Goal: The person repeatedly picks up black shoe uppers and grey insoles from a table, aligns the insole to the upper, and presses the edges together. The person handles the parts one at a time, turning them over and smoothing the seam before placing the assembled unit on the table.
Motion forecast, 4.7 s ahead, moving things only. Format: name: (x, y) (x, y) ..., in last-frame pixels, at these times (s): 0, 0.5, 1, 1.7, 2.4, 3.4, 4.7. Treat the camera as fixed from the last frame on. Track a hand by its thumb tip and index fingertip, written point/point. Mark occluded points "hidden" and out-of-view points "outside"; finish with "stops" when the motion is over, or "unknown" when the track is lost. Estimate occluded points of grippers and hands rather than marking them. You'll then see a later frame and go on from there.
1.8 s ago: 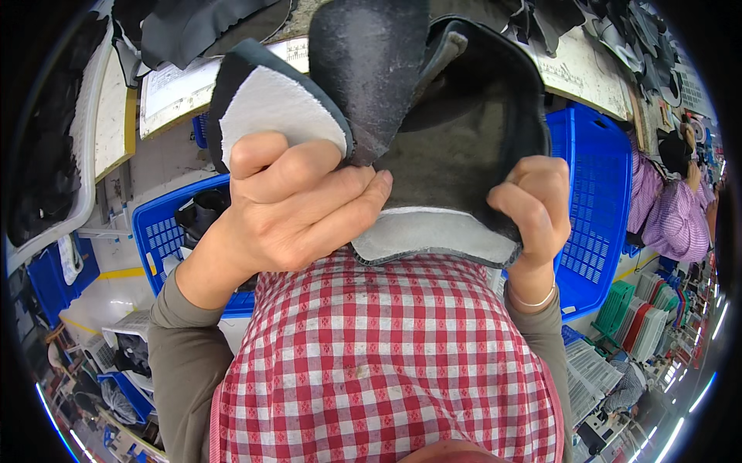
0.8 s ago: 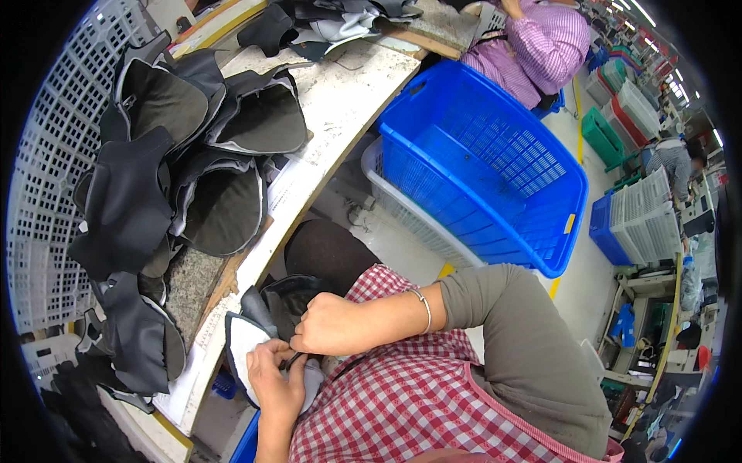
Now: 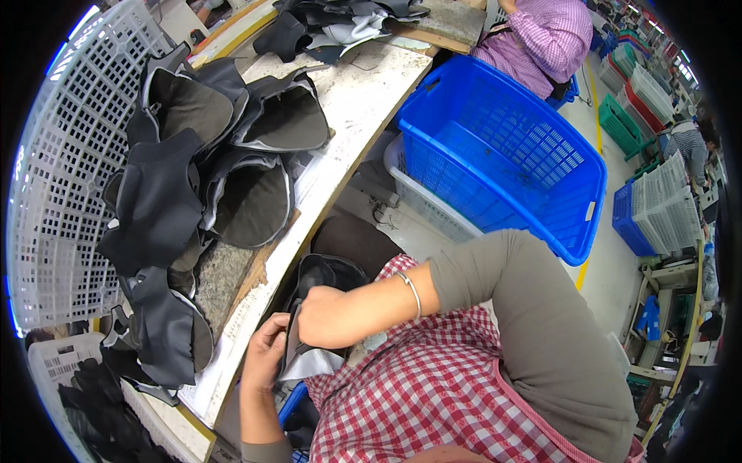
black shoe upper with grey lining: (311, 303) (315, 307) (324, 304) (309, 303) (329, 317) (324, 339) (339, 336)
left hand: (285, 327)/(296, 317) (299, 319)/(299, 315) (316, 303)/(317, 305) (290, 366)/(288, 354) (337, 362)/(337, 344) (306, 328)/(306, 323) (325, 331)/(327, 320)
right hand: (327, 335)/(327, 332) (325, 345)/(326, 340) (336, 336)/(336, 331) (311, 362)/(308, 358) (335, 317)/(332, 305) (325, 331)/(326, 326) (331, 317)/(329, 303)

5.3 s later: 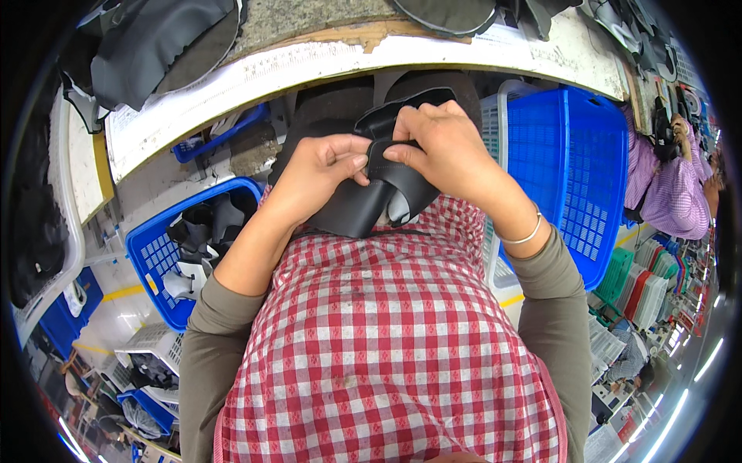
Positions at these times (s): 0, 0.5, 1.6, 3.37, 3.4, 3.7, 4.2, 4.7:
black shoe upper with grey lining: (380, 174) (389, 167) (385, 171) (369, 167) (373, 167) (391, 193) (390, 172) (400, 157)
left hand: (369, 164)/(378, 155) (363, 169)/(363, 158) (396, 174)/(402, 158) (401, 145)/(402, 135) (409, 138)/(412, 131) (426, 144)/(428, 131) (389, 172)/(378, 164) (351, 161)/(347, 142)
right hand: (390, 154)/(404, 140) (424, 163)/(433, 130) (419, 168)/(432, 147) (406, 162)/(415, 143) (404, 163)/(414, 141) (404, 164)/(412, 137) (419, 171)/(418, 157) (463, 184)/(485, 157)

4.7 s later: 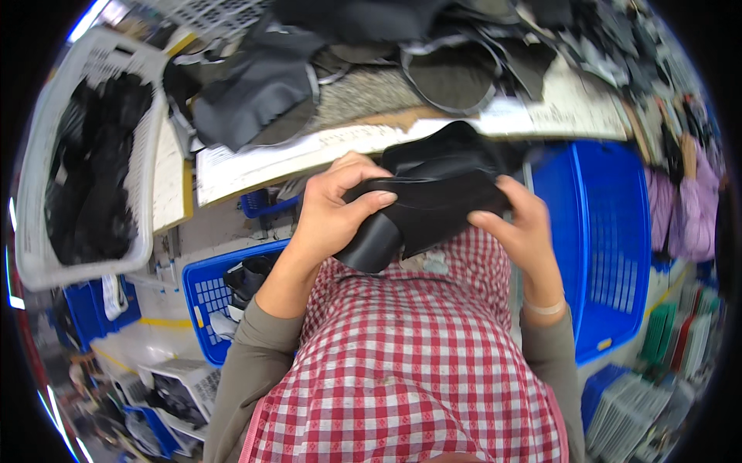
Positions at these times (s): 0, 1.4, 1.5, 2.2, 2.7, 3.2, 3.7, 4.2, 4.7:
black shoe upper with grey lining: (257, 98) (266, 88) (276, 91) (391, 82) (382, 56) (342, 83) (345, 99) (361, 90) (376, 55)
left hand: (390, 200)/(388, 187) (265, 71)/(245, 55) (264, 89)/(249, 72) (357, 119)/(381, 99) (328, 108)/(350, 84) (303, 142)/(306, 125) (325, 163)/(322, 133) (323, 130)/(329, 116) (430, 219)/(443, 209)
right hand: (471, 219)/(486, 198) (311, 227)/(310, 229) (320, 223)/(318, 219) (459, 152)/(440, 127) (389, 96)/(373, 52) (377, 104)/(365, 95) (385, 123)/(372, 111) (393, 137)/(390, 123) (438, 69)/(421, 62)

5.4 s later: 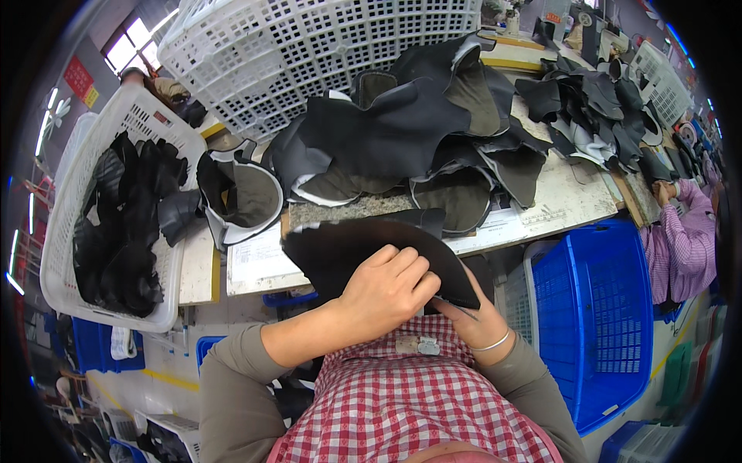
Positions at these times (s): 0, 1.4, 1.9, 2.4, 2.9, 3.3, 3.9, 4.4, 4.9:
black shoe upper with grey lining: (371, 249) (356, 185) (337, 209) (377, 259) (413, 325) (410, 316) (411, 328) stops
left hand: (415, 291)/(424, 282) (360, 249)/(373, 232) (334, 252)/(351, 242) (305, 289)/(307, 288) (400, 328)/(405, 335) (389, 322)/(387, 305) (409, 330)/(419, 322) stops
right hand: (436, 287)/(427, 250) (379, 207)/(374, 206) (361, 222)/(358, 220) (391, 260)/(396, 251) (441, 343)/(443, 341) (434, 337)/(437, 337) (423, 328)/(435, 322) stops

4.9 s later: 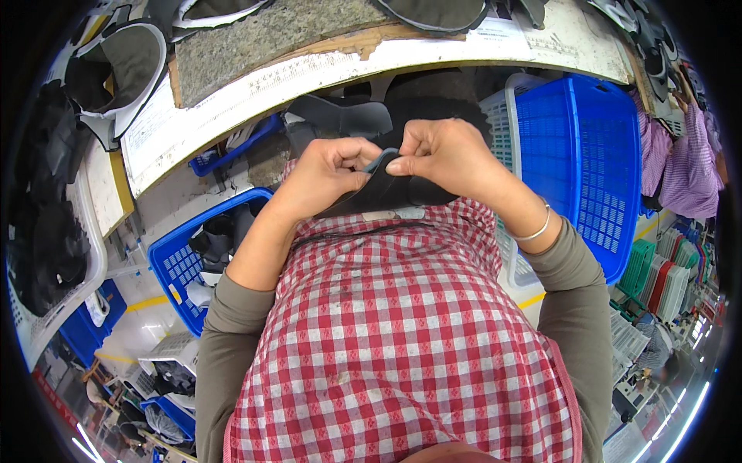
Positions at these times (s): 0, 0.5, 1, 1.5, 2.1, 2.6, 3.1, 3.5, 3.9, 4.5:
black shoe upper with grey lining: (377, 171) (383, 171) (355, 190) (375, 190) (379, 180) (367, 182) (362, 191) (368, 182) (221, 243) (375, 191)
left hand: (365, 179)/(384, 164) (375, 176)/(367, 177) (299, 152)/(312, 162) (336, 168)/(359, 159) (343, 154)/(343, 152) (338, 176)/(321, 155) (329, 173)/(321, 166) (320, 150)/(315, 157) (230, 109)/(253, 122) (368, 166)/(355, 142)
right hand: (389, 171)/(412, 162) (398, 162)/(396, 118) (388, 181)/(410, 176) (386, 198)/(394, 186) (379, 177)/(390, 168) (347, 189)/(358, 155) (348, 182)/(354, 160) (372, 186)/(387, 169) (408, 68)/(401, 17) (441, 152)/(430, 123)

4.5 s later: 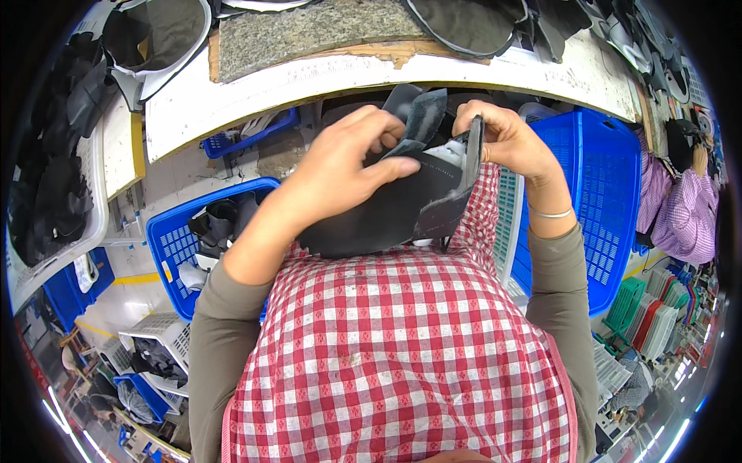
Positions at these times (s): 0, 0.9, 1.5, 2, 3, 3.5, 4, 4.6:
black shoe upper with grey lining: (394, 191) (357, 141) (364, 142) (373, 145) (409, 124) (411, 139) (388, 153) (392, 163)
left hand: (392, 166)/(383, 143) (300, 120)/(299, 117) (357, 171)/(364, 161) (353, 204)/(357, 195) (383, 145)/(414, 99) (364, 137)/(370, 135) (363, 197)/(385, 184) (401, 137)/(400, 144)
right hand: (459, 164)/(452, 136) (446, 187)/(457, 156) (452, 207)/(455, 197) (464, 216)/(458, 190) (408, 166)/(420, 159) (385, 159)/(386, 157) (402, 162)/(404, 148) (418, 166)/(417, 156)

